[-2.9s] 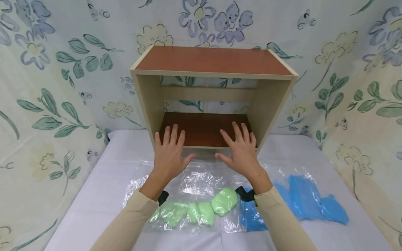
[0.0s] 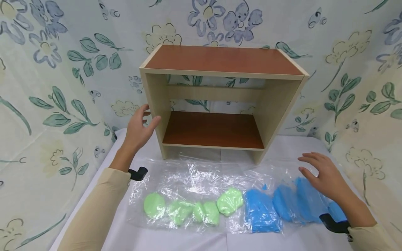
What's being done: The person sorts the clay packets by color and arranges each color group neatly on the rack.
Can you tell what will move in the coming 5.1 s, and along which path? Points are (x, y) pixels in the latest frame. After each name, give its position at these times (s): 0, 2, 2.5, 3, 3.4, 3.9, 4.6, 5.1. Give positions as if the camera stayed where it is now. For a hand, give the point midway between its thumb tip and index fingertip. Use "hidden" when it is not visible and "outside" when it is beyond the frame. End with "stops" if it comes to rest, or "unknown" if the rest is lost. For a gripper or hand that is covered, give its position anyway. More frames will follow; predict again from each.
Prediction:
small blue clay packet: (337, 211) hidden hidden hidden (333, 181) (329, 169) (333, 147) (341, 130)
left hand: (158, 111) (159, 101) stops

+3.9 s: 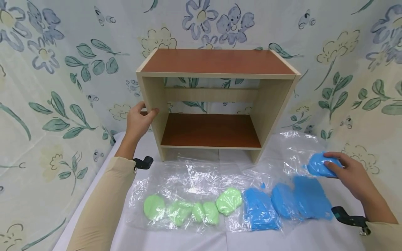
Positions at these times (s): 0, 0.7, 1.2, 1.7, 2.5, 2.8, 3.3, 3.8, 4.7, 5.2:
small blue clay packet: (323, 165) (325, 143) (330, 126) (332, 107) (306, 85) (302, 85) (287, 84) (269, 77) (247, 67) (240, 67)
right hand: (330, 159) (335, 137) (342, 120) (347, 102) (319, 81) (314, 79) (295, 77) (279, 67) (255, 69) (248, 71)

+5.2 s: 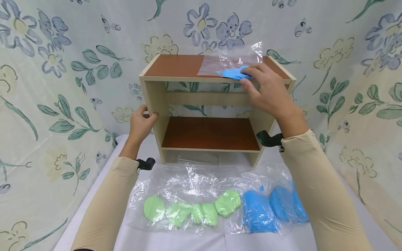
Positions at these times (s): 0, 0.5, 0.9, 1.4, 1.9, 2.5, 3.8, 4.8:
small blue clay packet: (236, 73) (224, 75) (208, 76) (176, 78) (171, 76) (165, 74) (157, 74) (159, 73)
right hand: (245, 76) (237, 76) (219, 78) (188, 80) (182, 78) (176, 76) (169, 81) (223, 133)

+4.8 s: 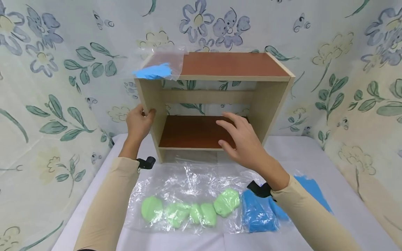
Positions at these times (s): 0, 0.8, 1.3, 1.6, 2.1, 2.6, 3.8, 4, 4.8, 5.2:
large flat blue clay packet: (312, 193) (312, 193) (312, 193) (312, 193) (301, 190) (304, 188) (253, 153) (254, 156) (234, 147) (230, 145)
right hand: (221, 132) (268, 155) (296, 174) (314, 187) (315, 195) (322, 191) (282, 165) (270, 159) (246, 144) (241, 141)

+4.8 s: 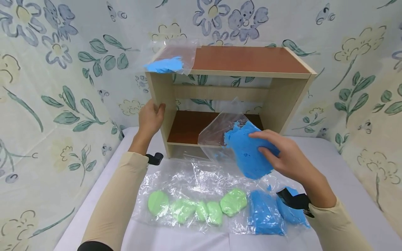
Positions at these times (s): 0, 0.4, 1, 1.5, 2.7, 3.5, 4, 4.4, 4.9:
large flat blue clay packet: (250, 149) (246, 146) (251, 127) (256, 93) (225, 34) (208, 57) (205, 56) (204, 56) (209, 56)
right hand: (259, 144) (254, 141) (265, 121) (272, 80) (248, 18) (219, 39) (207, 62) (207, 61) (216, 67)

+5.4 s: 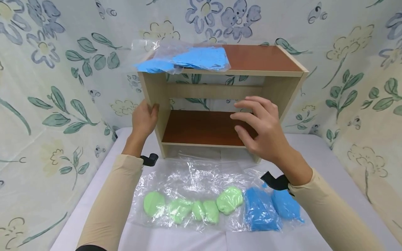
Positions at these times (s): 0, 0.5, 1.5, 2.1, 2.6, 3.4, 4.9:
oval blue clay packet: (286, 204) (286, 204) (286, 204) (286, 204) (286, 203) (285, 203) (264, 186)
right hand: (236, 120) (251, 152) (274, 178) (285, 186) (292, 189) (287, 190) (265, 176)

